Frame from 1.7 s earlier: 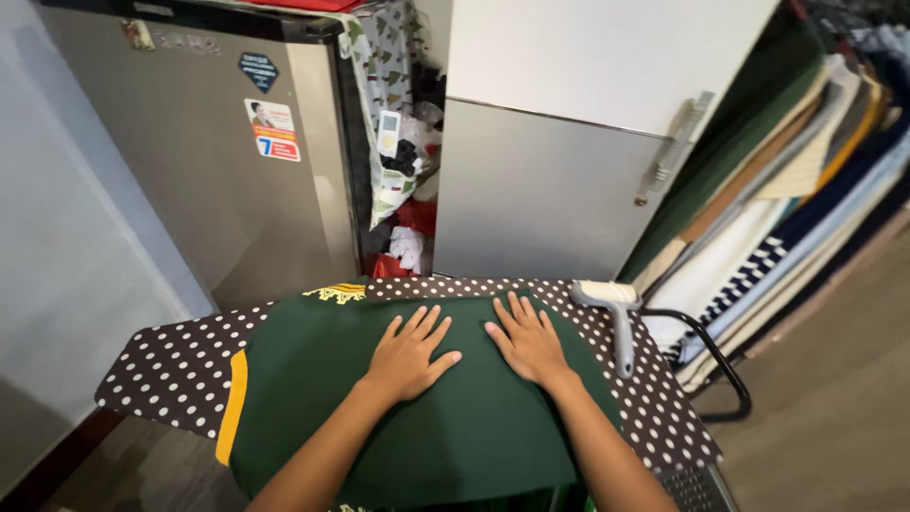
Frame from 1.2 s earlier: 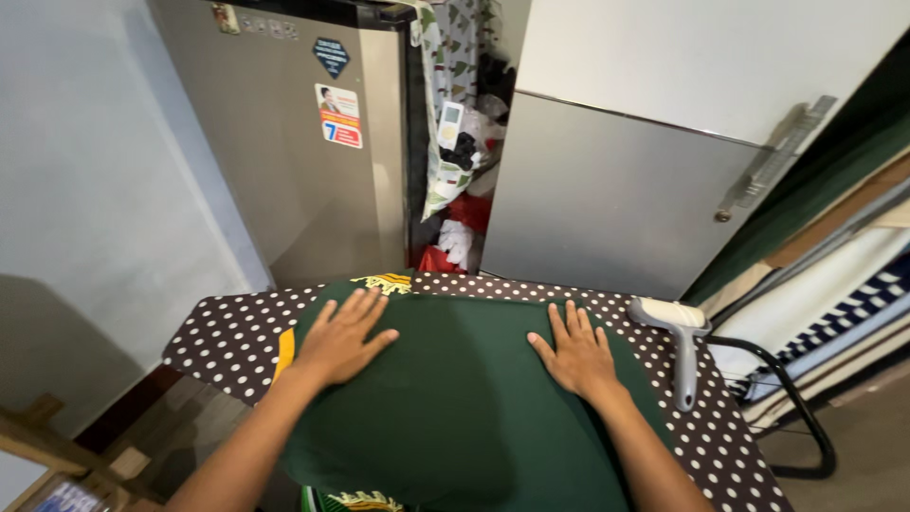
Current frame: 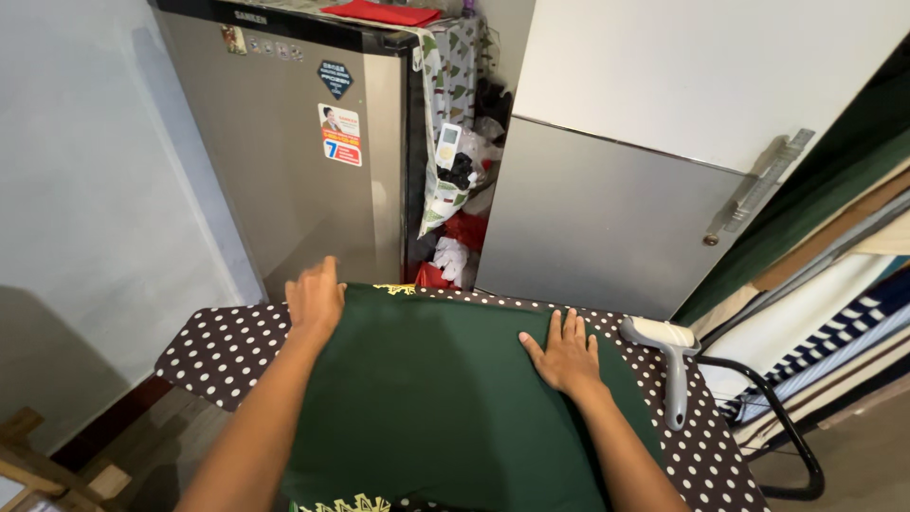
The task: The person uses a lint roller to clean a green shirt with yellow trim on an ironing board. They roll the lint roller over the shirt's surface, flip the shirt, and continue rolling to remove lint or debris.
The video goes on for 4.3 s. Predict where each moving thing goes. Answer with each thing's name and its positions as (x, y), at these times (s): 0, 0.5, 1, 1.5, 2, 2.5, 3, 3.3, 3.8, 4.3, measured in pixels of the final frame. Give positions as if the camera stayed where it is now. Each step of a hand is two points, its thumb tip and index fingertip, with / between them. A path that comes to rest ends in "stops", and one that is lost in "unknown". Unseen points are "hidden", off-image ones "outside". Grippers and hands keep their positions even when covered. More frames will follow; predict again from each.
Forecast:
gray-handled lint roller: (670, 348) (670, 348) (670, 348) (677, 344) (609, 315) (618, 342) (599, 336) (611, 337) (613, 337) (599, 332)
left hand: (344, 283)/(335, 263) (476, 349)/(467, 309) (358, 329)/(328, 291) (509, 356)/(494, 311) (509, 356)/(497, 315) (505, 354)/(493, 320) (503, 354)/(492, 319) (502, 354)/(493, 320) (499, 354)/(488, 320) (494, 354)/(483, 319)
right hand: (523, 334)/(559, 310) (525, 338)/(542, 309) (528, 331)/(560, 307) (668, 344)/(717, 345) (630, 313)/(629, 311) (628, 327)/(629, 324) (610, 321)/(612, 320) (625, 324)/(626, 323) (625, 325)/(628, 323) (606, 318)/(610, 315)

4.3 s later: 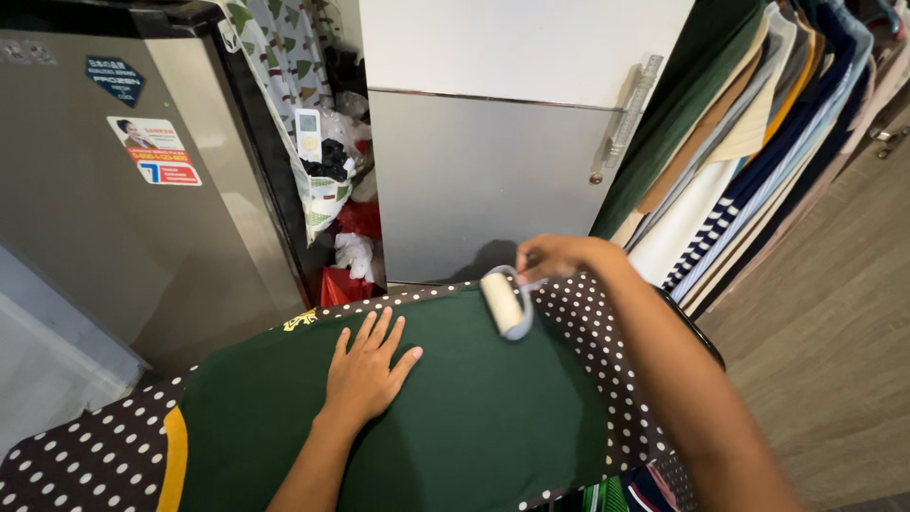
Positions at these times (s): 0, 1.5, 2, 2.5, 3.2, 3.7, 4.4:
gray-handled lint roller: (515, 297) (413, 317) (419, 316) (340, 331) (277, 350) (179, 376) (161, 379)
left hand: (416, 354)/(396, 320) (286, 381)/(254, 349) (207, 395)/(185, 371) (190, 401)/(178, 378) (174, 403)/(163, 405) (158, 404)/(154, 410) (133, 414)/(139, 416)
right hand: (517, 282)/(521, 277) (418, 301)/(427, 293) (426, 297)/(435, 293) (350, 312)/(364, 306) (297, 328)/(314, 319) (200, 349)/(220, 336) (202, 364)/(196, 346)

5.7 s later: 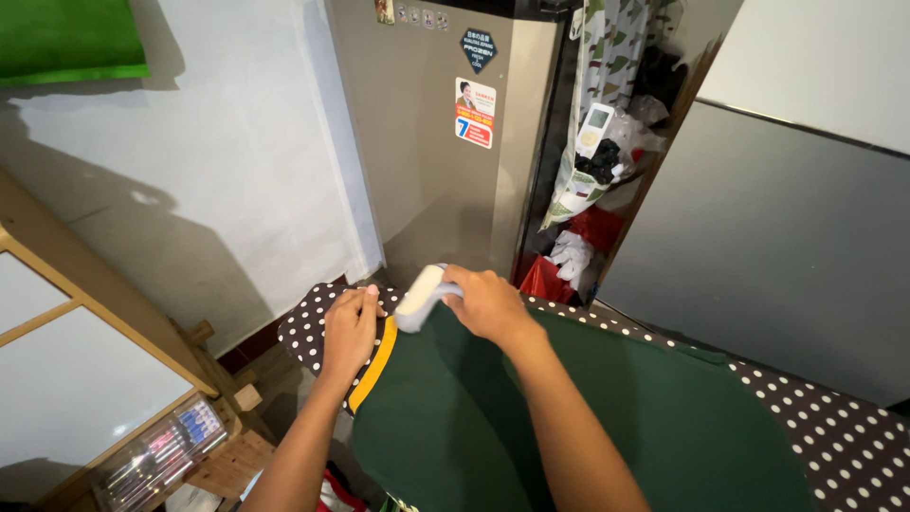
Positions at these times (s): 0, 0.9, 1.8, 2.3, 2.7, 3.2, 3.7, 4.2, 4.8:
gray-handled lint roller: (428, 296) (451, 308) (421, 295) (418, 291) (422, 296) (492, 314) (480, 317) (481, 317) (576, 325)
left hand: (373, 289)/(378, 311) (378, 293)/(383, 314) (379, 302)/(380, 317) (391, 342)/(379, 346) (387, 343)/(377, 348) (388, 341)/(373, 337) (438, 283)/(426, 289) (434, 286)/(427, 284) (533, 288)/(538, 280)
right hand: (446, 299)/(446, 278) (463, 305)/(462, 285) (436, 299)/(438, 277) (437, 298)/(440, 279) (439, 299)/(443, 281) (514, 310)/(510, 289) (498, 317)/(489, 294) (500, 319)/(494, 297) (607, 330)/(598, 305)

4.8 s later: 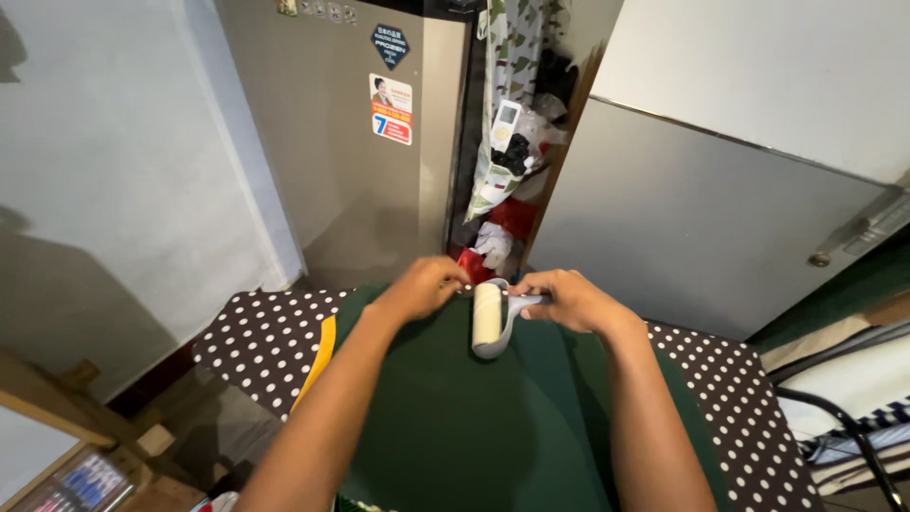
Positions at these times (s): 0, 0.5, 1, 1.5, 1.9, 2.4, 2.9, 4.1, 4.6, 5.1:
gray-handled lint roller: (499, 314) (465, 309) (460, 308) (590, 326) (542, 320) (664, 343) (653, 337) (735, 406) (658, 358) (708, 372)
left hand: (456, 284)/(460, 276) (445, 284)/(446, 278) (438, 281)/(444, 275) (438, 282)/(444, 276) (495, 329)/(503, 313) stops
right hand: (526, 315)/(516, 293) (491, 308)/(481, 290) (483, 305)/(472, 288) (614, 324)/(594, 301) (570, 325)/(555, 302) (693, 347)/(673, 324) (679, 339)/(662, 317) (773, 411)/(738, 381) (688, 362)/(669, 334) (746, 378)/(723, 354)

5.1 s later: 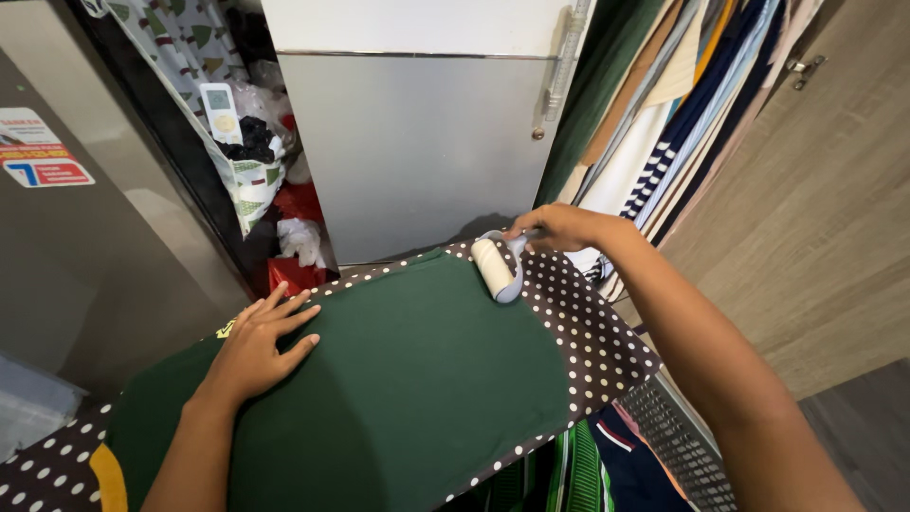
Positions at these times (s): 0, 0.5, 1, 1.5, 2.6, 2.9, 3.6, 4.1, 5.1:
gray-handled lint roller: (505, 262) (421, 279) (416, 267) (407, 277) (489, 241) (431, 268) (248, 340) (166, 381) (386, 277)
left hand: (315, 341)/(319, 309) (314, 340)/(317, 309) (313, 342)/(311, 308) (311, 344)/(305, 312) (310, 341)/(305, 310) (311, 342)/(305, 311) (176, 407)/(142, 380) (25, 451)/(31, 433) (110, 437)/(120, 412)
right hand: (528, 251)/(508, 242) (445, 267)/(425, 253) (441, 256)/(415, 245) (425, 264)/(399, 256) (508, 236)/(487, 220) (452, 254)/(429, 242) (276, 321)/(249, 311) (197, 357)/(164, 348) (409, 261)/(381, 251)

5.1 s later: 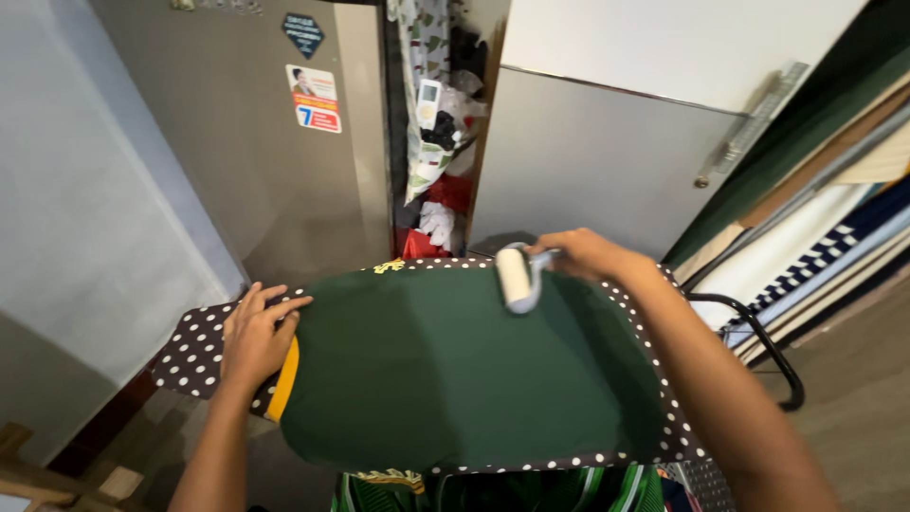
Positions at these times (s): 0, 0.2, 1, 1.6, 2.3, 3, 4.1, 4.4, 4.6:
gray-handled lint roller: (526, 274) (592, 274) (640, 280) (374, 338) (565, 305) (644, 290) (418, 320) (345, 360) (403, 352)
left hand: (297, 314)/(307, 300) (297, 309)/(303, 291) (371, 309)/(341, 270) (323, 304)/(321, 279) (313, 306)/(311, 281) (313, 307)/(310, 283) stops
right hand: (552, 267)/(530, 251) (615, 270)/(597, 256) (666, 277)/(648, 260) (396, 329)/(374, 307) (590, 298)/(566, 280) (674, 290)/(651, 267) (452, 316)/(438, 295) (373, 354)/(356, 334) (430, 347)/(412, 330)

